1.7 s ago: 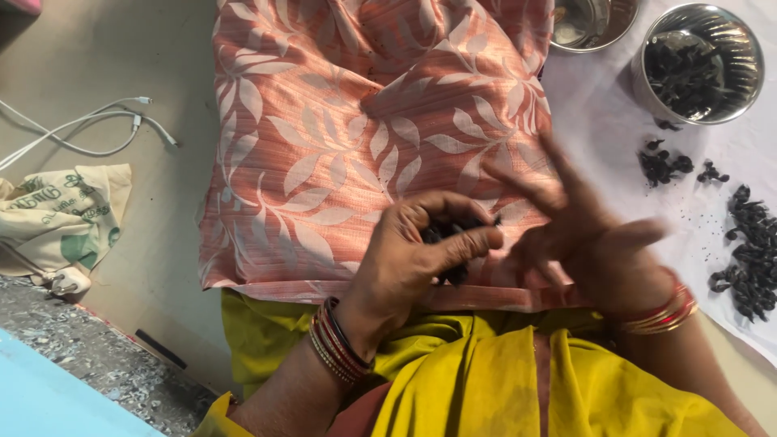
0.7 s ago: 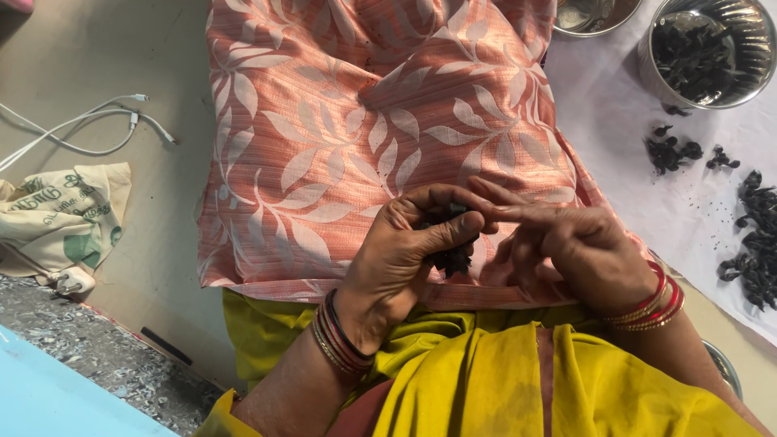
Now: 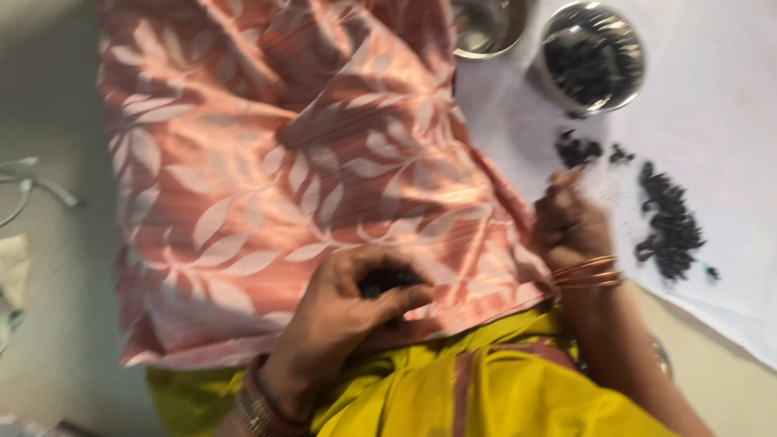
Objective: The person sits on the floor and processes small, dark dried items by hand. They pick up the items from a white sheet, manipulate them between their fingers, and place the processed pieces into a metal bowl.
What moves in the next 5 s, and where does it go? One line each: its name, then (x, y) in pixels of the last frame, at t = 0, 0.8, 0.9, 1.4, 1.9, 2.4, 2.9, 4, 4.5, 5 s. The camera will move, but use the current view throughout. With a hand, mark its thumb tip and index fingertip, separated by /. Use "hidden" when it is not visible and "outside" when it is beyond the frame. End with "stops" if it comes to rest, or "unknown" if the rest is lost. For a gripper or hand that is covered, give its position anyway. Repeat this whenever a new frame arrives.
bunch of small black petal-like pieces: (385, 284) (381, 287) (379, 289) (381, 289) (375, 288) (378, 287) (370, 274) (375, 285) (372, 276) (366, 271)
small black petal-like piece: hidden hidden hidden (455, 244) (414, 268) hidden hidden hidden hidden hidden
left hand: (427, 296)/(424, 287) (411, 282)/(416, 275) (414, 279)/(420, 276) (423, 277)/(424, 265) (413, 277)/(419, 263) (418, 277)/(417, 272) (402, 254)/(404, 248) (401, 265)/(400, 259) (415, 275)/(412, 269) (403, 251)/(402, 252)
right hand: (568, 174)/(562, 186) (633, 205)/(648, 204) (636, 217)/(646, 212) (467, 238)/(468, 222) (424, 267)/(409, 242) (428, 249)/(406, 224) (437, 258)/(421, 249) (423, 273)/(411, 271) (436, 261)/(438, 258) (431, 264)/(435, 262)

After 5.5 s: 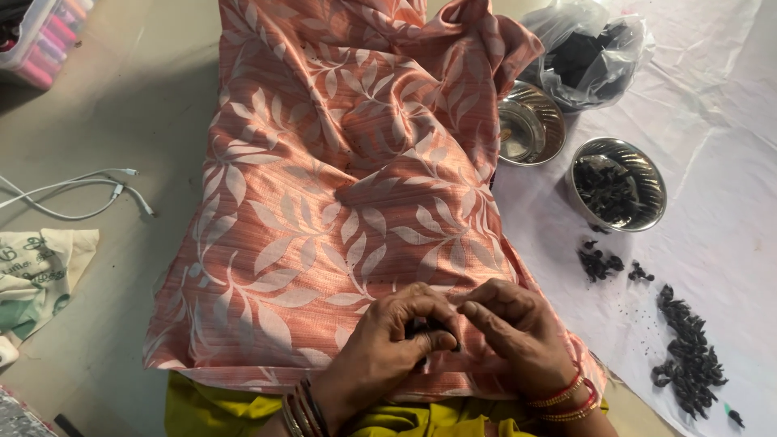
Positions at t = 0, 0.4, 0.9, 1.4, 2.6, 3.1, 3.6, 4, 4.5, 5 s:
bunch of small black petal-like pieces: (419, 331) (404, 311) (414, 332) (421, 345) (403, 322) (417, 319) (404, 304) (410, 305) (426, 323) (422, 322)
left hand: (455, 339)/(454, 330) (441, 306)/(433, 305) (442, 344)/(442, 342) (459, 368)/(462, 360) (430, 305)/(424, 298) (447, 299)/(444, 291) (419, 279)/(420, 263) (436, 294)/(440, 283) (444, 342)/(469, 328) (457, 328)/(453, 311)
right hand: (470, 312)/(460, 313) (454, 340)/(454, 335) (455, 325)/(449, 329) (460, 319)/(461, 324) (565, 370)/(525, 373) (631, 298)/(510, 219) (485, 343)/(433, 282) (532, 253)/(468, 257) (636, 242)/(618, 249) (550, 275)/(519, 256)

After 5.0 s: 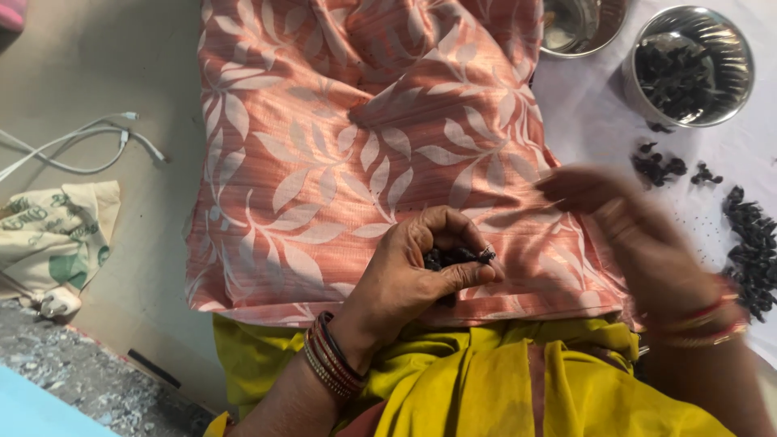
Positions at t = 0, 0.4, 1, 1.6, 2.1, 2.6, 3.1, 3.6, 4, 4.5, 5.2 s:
bunch of small black petal-like pieces: (447, 266) (441, 260) (433, 249) (438, 250) (458, 268) (466, 271) (455, 265) (455, 261) (463, 256) (456, 250) (446, 266)
small black petal-like piece: hidden hidden hidden hidden hidden hidden hidden hidden (636, 194) (501, 242) hidden
left hand: (487, 271)/(482, 252) (479, 257)/(470, 240) (467, 235)/(470, 220) (462, 241)/(468, 227) (486, 287)/(504, 278) (500, 294)/(507, 289) (488, 280)/(490, 276) (491, 271)/(496, 272) (501, 263)/(500, 264) (497, 252)/(504, 236) (486, 271)/(483, 261)
right hand: (601, 201)/(561, 180) (541, 210)/(489, 211) (606, 250)/(483, 187) (562, 195)/(530, 217) (645, 179)/(637, 175) (669, 205)/(647, 207) (728, 232)/(744, 225) (716, 219)/(724, 221) (648, 201)/(645, 199) (520, 248)/(511, 244) (517, 258)/(502, 236)

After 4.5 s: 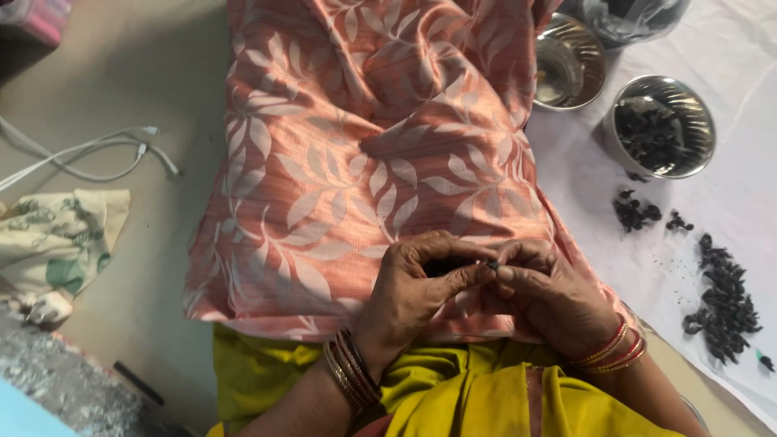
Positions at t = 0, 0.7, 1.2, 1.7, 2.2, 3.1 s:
bunch of small black petal-like pieces: (447, 268) (436, 286) (438, 298) (441, 295) (458, 326) (460, 320)
left hand: (486, 272)/(493, 257) (474, 292)/(472, 282) (483, 309)/(485, 301) (483, 284)/(485, 278) (487, 318)/(490, 308) (478, 300)/(477, 296)
right hand: (508, 271)/(499, 267) (504, 281)/(491, 261) (510, 279)/(499, 287) (500, 296)/(499, 288) (512, 298)/(504, 305) (501, 306)/(487, 307)

